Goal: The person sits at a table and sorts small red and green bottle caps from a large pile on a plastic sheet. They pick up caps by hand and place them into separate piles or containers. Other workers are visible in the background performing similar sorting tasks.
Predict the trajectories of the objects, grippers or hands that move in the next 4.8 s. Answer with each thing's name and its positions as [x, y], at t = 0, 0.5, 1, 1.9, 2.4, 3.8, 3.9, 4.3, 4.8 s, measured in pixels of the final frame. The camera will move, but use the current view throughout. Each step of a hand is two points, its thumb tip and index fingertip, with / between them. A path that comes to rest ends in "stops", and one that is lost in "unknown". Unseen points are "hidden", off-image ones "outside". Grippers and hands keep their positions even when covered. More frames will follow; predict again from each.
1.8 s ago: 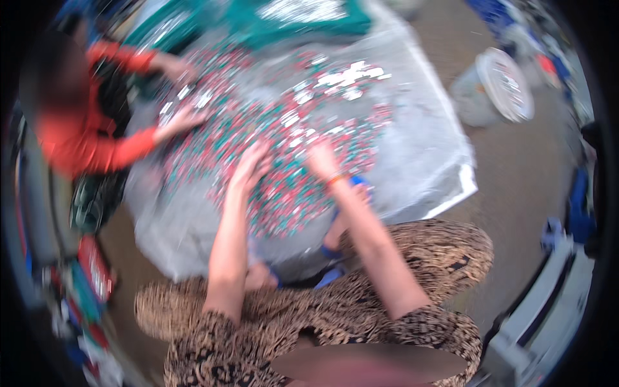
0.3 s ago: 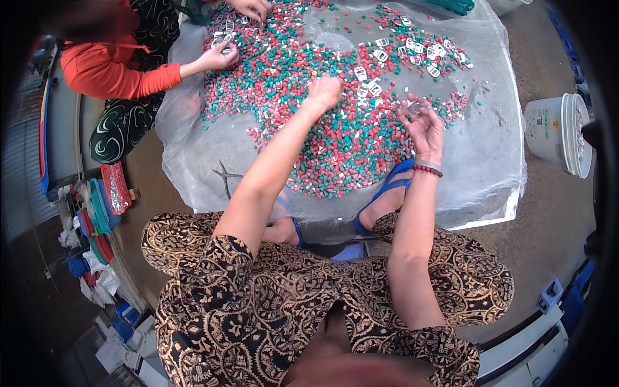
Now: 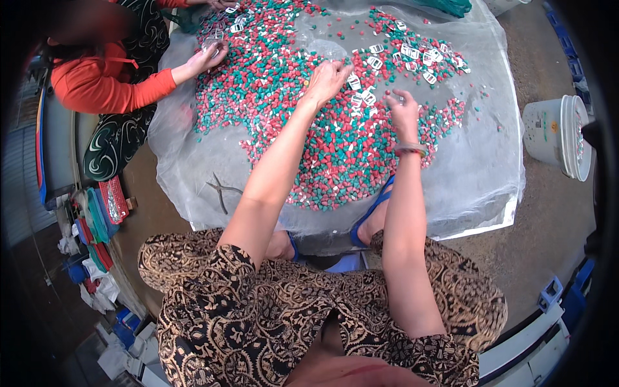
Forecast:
handful of silver buckles: hidden hidden [330, 78] hidden hidden [316, 91] [321, 95] [319, 80] [377, 57]
left hand: [353, 69]/[345, 73] [361, 79]/[347, 72] [342, 63]/[347, 67] [346, 98]/[361, 91] [350, 104]/[356, 93] [333, 97]/[326, 94] [332, 94]/[331, 92] [310, 57]/[328, 59] [375, 75]/[377, 67]
right hand: [386, 99]/[391, 91] [395, 96]/[393, 89] [373, 113]/[377, 111] [388, 116]/[394, 127] [388, 118]/[397, 115] [371, 107]/[379, 118] [372, 113]/[378, 118] [405, 110]/[395, 109] [438, 76]/[447, 68]

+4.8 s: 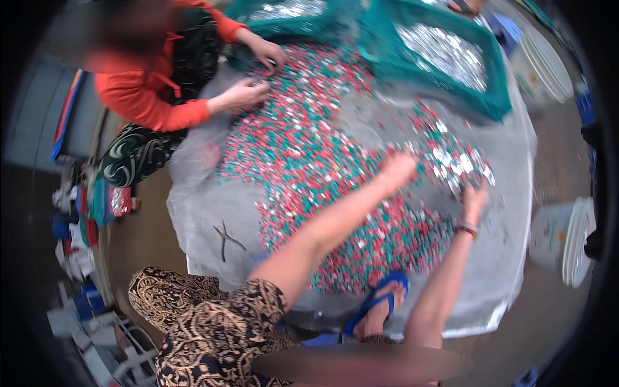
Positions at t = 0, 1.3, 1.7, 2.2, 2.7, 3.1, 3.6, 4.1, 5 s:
dark metal pliers: [225, 238] [225, 238] [225, 238] [225, 238] [225, 238] [225, 238] [225, 238] [227, 226] [229, 205]
handful of silver buckles: hidden hidden [343, 217] [351, 228] [361, 247] [329, 237] [348, 241] hidden hidden
silver metal buckle: hidden hidden hidden hidden hidden hidden hidden [453, 233] [376, 210]
left hand: [403, 171]/[408, 163] [355, 210]/[350, 200] [340, 219]/[341, 223] [350, 223]/[345, 220] [344, 234]/[350, 224] [335, 210]/[343, 219] [343, 220]/[354, 221] outside/[398, 14] [232, 208]/[232, 204]
right hand: [463, 183]/[473, 174] [378, 238]/[380, 217] [358, 229]/[356, 212] [356, 224]/[359, 217] [368, 229]/[357, 221] [375, 228]/[376, 219] [349, 239]/[352, 233] [450, 237]/[453, 232] [377, 209]/[375, 204]

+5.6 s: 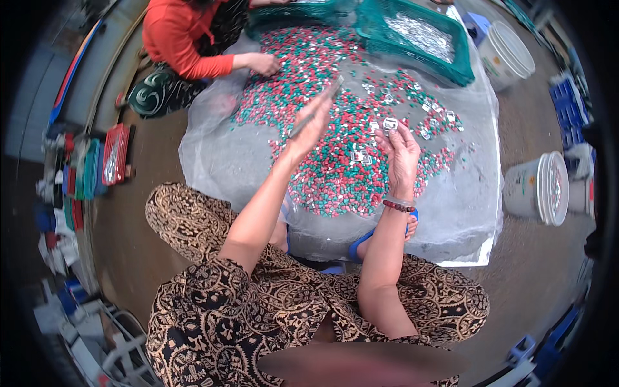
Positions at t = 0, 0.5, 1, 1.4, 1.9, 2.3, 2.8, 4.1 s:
dark metal pliers: [317, 108] [356, 137] [344, 139] [344, 147] [345, 141] [339, 148] [338, 145] [352, 148]
silver metal buckle: [390, 124] [385, 124] [375, 129] [374, 139] [362, 141] [376, 140] hidden [363, 159]
left hand: [325, 99]/[336, 98] [366, 136]/[360, 137] [359, 140]/[353, 145] [358, 146]/[352, 147] [352, 147]/[344, 146] [351, 145]/[348, 144] [352, 150]/[343, 147] [361, 158]/[359, 143]
right hand: [392, 129]/[390, 120] [388, 128]/[388, 119] [382, 131]/[377, 127] [381, 139]/[378, 136] [369, 134]/[368, 134] [389, 137]/[378, 138] [362, 161]/[371, 157] [378, 143]/[358, 141]

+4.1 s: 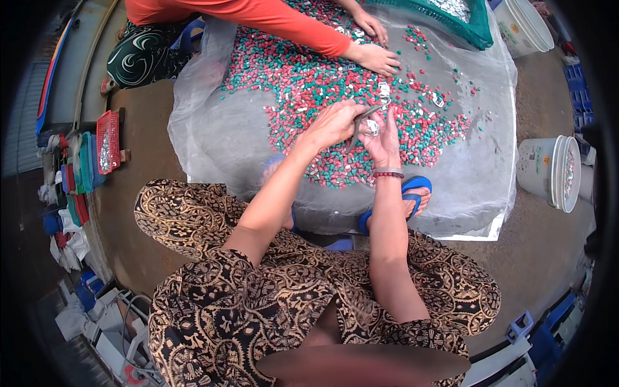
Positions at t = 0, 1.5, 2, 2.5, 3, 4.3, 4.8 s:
dark metal pliers: [360, 120] [245, 136] [245, 136] [245, 136] [245, 136] [245, 136] hidden
handful of silver buckles: hidden [359, 71] [381, 79] [383, 76] [369, 73] [385, 132] hidden
left hand: [370, 130]/[367, 110] [360, 67]/[358, 63] [386, 93]/[376, 82] [386, 70]/[386, 67] [376, 60]/[379, 67] [382, 69]/[384, 90] [327, 109]/[327, 91]
right hand: [389, 109]/[364, 105] [393, 87]/[401, 79] [421, 99]/[419, 91] [389, 98]/[394, 99] [411, 101]/[411, 103] [407, 118]/[388, 107] [478, 18]/[443, 9]

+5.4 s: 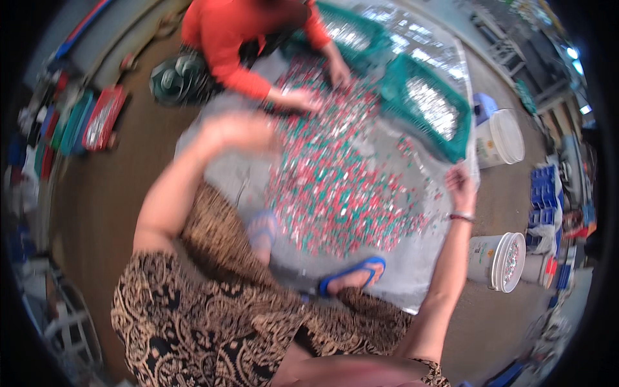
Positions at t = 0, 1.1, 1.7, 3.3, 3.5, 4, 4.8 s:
dark metal pliers: hidden [175, 228] [191, 245] stops
white mesh sheet: [324, 174] [324, 174] [324, 174] [352, 189] [351, 194] [317, 198] [342, 206]
left hand: [271, 150]/[278, 143] [178, 232]/[180, 232] [193, 227]/[186, 211] [379, 142]/[382, 139] [357, 201]/[365, 208] [315, 287]/[333, 282] [280, 155]/[280, 155]
right hand: [463, 168]/[459, 162] [434, 228]/[427, 220] [425, 272]/[420, 266] [360, 295]/[362, 285] [355, 305]/[361, 289] [429, 251]/[424, 250] [390, 289]/[391, 291]

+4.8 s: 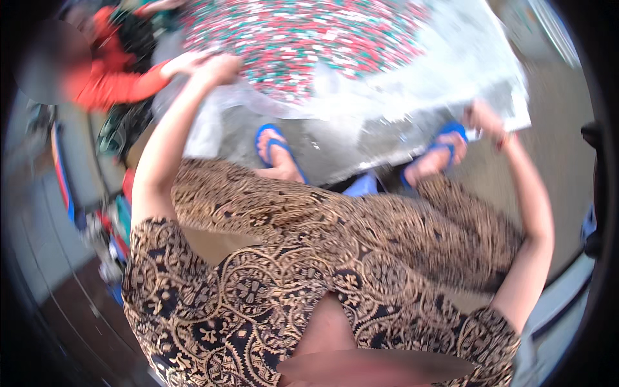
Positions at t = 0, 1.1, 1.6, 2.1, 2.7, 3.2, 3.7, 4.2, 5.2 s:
dark metal pliers: [249, 206] [249, 206] [260, 209] [215, 218] [267, 73] [276, 52] [281, 75] [273, 65] [276, 62]
white mesh sheet: [339, 58] [292, 52] stops
silver metal buckle: hidden [206, 50] [280, 42] [302, 30] [322, 16] [313, 30] [323, 28] [317, 39] [315, 31]
left hand: [230, 76]/[233, 74] [183, 55]/[178, 47] [262, 201]/[259, 199] [225, 211]/[202, 205] [293, 45]/[289, 43] [294, 50]/[284, 52] [297, 55]/[293, 61] [298, 53]/[299, 60] [294, 55]/[287, 56]
right hand: [464, 120]/[468, 121] [217, 34]/[221, 38] [285, 43]/[278, 37] [304, 22]/[292, 21] [327, 10]/[310, 5] [317, 16]/[302, 20] [328, 17]/[315, 25] [317, 26]/[308, 35] [310, 38]/[308, 18]

